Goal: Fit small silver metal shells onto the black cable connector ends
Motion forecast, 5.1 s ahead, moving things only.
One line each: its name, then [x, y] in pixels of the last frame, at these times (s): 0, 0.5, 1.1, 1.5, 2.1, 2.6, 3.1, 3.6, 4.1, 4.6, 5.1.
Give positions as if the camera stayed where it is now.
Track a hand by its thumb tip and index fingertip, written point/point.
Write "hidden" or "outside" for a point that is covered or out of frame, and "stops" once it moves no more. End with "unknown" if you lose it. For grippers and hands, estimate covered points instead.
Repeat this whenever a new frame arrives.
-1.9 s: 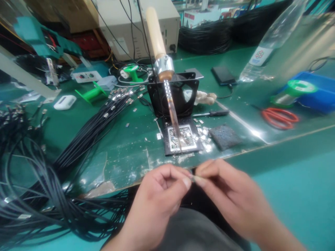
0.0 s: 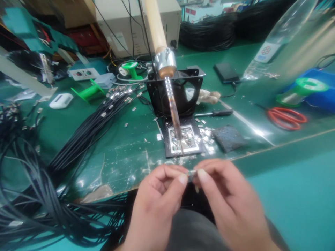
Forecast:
small silver cable connector: [191, 174] [191, 177] [191, 177] [191, 177] [190, 176] [187, 175] [188, 175] [187, 166] [186, 161] stops
left hand: [187, 173]/[186, 183] [190, 175]/[188, 186] [190, 174]/[188, 188] [189, 177]/[188, 187] [186, 173]/[184, 183] [184, 170]/[183, 180] [184, 169]/[184, 178] [183, 161]/[182, 169] [181, 156]/[181, 165] stops
right hand: [203, 171]/[200, 179] [199, 173]/[199, 182] [199, 174]/[199, 183] [199, 176]/[199, 185] [204, 178]/[201, 185] [201, 184]/[194, 186] [201, 181]/[195, 184] [200, 172]/[192, 174] [199, 165]/[191, 169] [196, 164]/[190, 167] [197, 162]/[190, 165]

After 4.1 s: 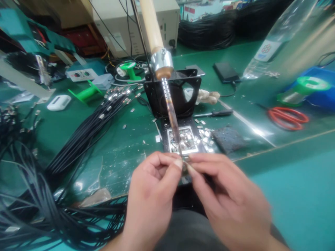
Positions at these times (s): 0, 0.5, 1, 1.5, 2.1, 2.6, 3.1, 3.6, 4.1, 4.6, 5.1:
small silver cable connector: [185, 164] [184, 163] [183, 162] [183, 162] [185, 166] [190, 177] [191, 181] [190, 183] [192, 184] stops
left hand: [180, 159]/[180, 168] [178, 157]/[179, 167] [178, 157]/[178, 166] [178, 158]/[178, 166] [180, 160]/[180, 170] [187, 174]/[187, 180] [190, 180]/[187, 191] [183, 181]/[185, 193] [189, 185]/[187, 188] [193, 186]/[193, 197] [193, 183]/[189, 197]
right hand: [198, 168]/[189, 172] [195, 168]/[189, 171] [196, 165]/[189, 169] [195, 165]/[188, 169] [198, 170]/[192, 174] [198, 170]/[197, 178] [201, 181]/[198, 189] [201, 180]/[198, 189] [199, 175]/[200, 186] [202, 177]/[204, 189] [201, 178]/[201, 188]

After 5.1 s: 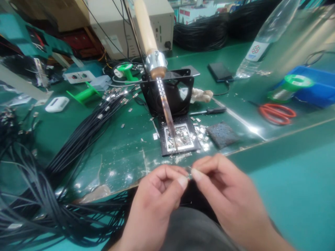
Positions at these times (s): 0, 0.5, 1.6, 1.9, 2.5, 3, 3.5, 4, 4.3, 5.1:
small silver cable connector: [189, 176] [188, 174] [183, 172] [183, 171] [182, 167] [180, 161] [179, 157] stops
left hand: [188, 175]/[185, 188] [183, 172]/[181, 184] [179, 168]/[178, 179] [179, 167]/[178, 179] [179, 164]/[178, 173] [176, 157]/[175, 167] [175, 153]/[175, 163] [175, 153]/[174, 163] [175, 154]/[175, 162] [173, 156]/[173, 164]
right hand: [195, 170]/[195, 179] [199, 172]/[198, 180] [194, 177]/[188, 181] [194, 176]/[189, 179] [193, 172]/[187, 175] [190, 163]/[184, 166] [189, 159]/[183, 163] stops

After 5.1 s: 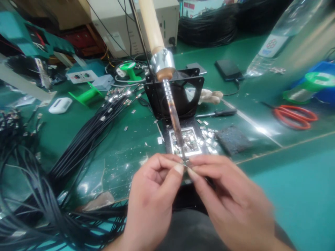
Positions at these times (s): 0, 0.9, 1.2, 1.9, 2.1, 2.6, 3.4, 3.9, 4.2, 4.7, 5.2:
small silver cable connector: [185, 167] [187, 166] [186, 166] [186, 168] [187, 170] [193, 183] [195, 190] stops
left hand: [180, 164]/[180, 174] [182, 162]/[182, 172] [181, 161]/[181, 171] [181, 164]/[182, 174] [182, 166]/[182, 177] [190, 181]/[187, 191] [193, 187]/[190, 199] [195, 186]/[191, 202] [196, 185]/[193, 201] [194, 188]/[192, 203] [196, 188]/[191, 204]
right hand: [196, 170]/[190, 174] [198, 168]/[192, 172] [197, 168]/[191, 172] [197, 171]/[191, 175] [200, 173]/[193, 177] [204, 176]/[202, 185] [204, 184]/[204, 196] [205, 184]/[205, 194] [205, 180]/[205, 190] [204, 184]/[205, 196] [203, 184]/[204, 196]

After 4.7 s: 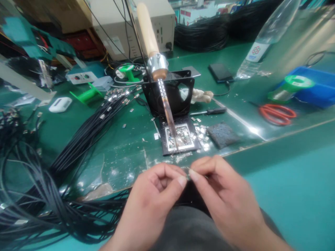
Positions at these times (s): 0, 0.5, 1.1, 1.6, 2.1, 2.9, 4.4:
small silver cable connector: [188, 176] [187, 177] [186, 176] [186, 173] [183, 171] [182, 165] [179, 155]
left hand: [186, 175]/[183, 188] [188, 175]/[183, 189] [187, 173]/[178, 189] [181, 171]/[179, 180] [179, 166]/[178, 176] [179, 163]/[178, 172] [176, 153]/[175, 161]
right hand: [195, 171]/[195, 180] [193, 171]/[194, 181] [193, 170]/[193, 179] [198, 171]/[195, 176] [195, 172]/[187, 176] [193, 165]/[186, 169] [190, 155]/[183, 158]

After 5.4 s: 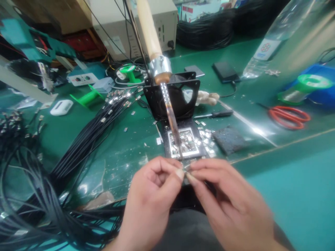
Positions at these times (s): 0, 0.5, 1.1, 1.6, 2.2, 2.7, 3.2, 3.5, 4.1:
small silver cable connector: [185, 173] [187, 183] [184, 188] [175, 182] [177, 201] [178, 197] [192, 197] [192, 207] [192, 205]
dark gray square pad: [229, 140] [228, 142] [239, 141] [192, 170] [189, 182] [212, 170] [243, 152] stops
left hand: [182, 168]/[180, 179] [185, 179]/[181, 193] [182, 187]/[180, 199] [173, 185]/[169, 201] [172, 207]/[171, 220] [176, 194]/[176, 205] [189, 197]/[189, 201] [189, 204]/[195, 213] [187, 201]/[195, 212]
right hand: [198, 174]/[191, 180] [239, 145]/[244, 145] [249, 143]/[256, 149] [199, 168]/[198, 157] [203, 183]/[199, 171] [220, 167]/[220, 157] [244, 185]/[238, 180] [210, 208]/[187, 209] [214, 208]/[192, 210]

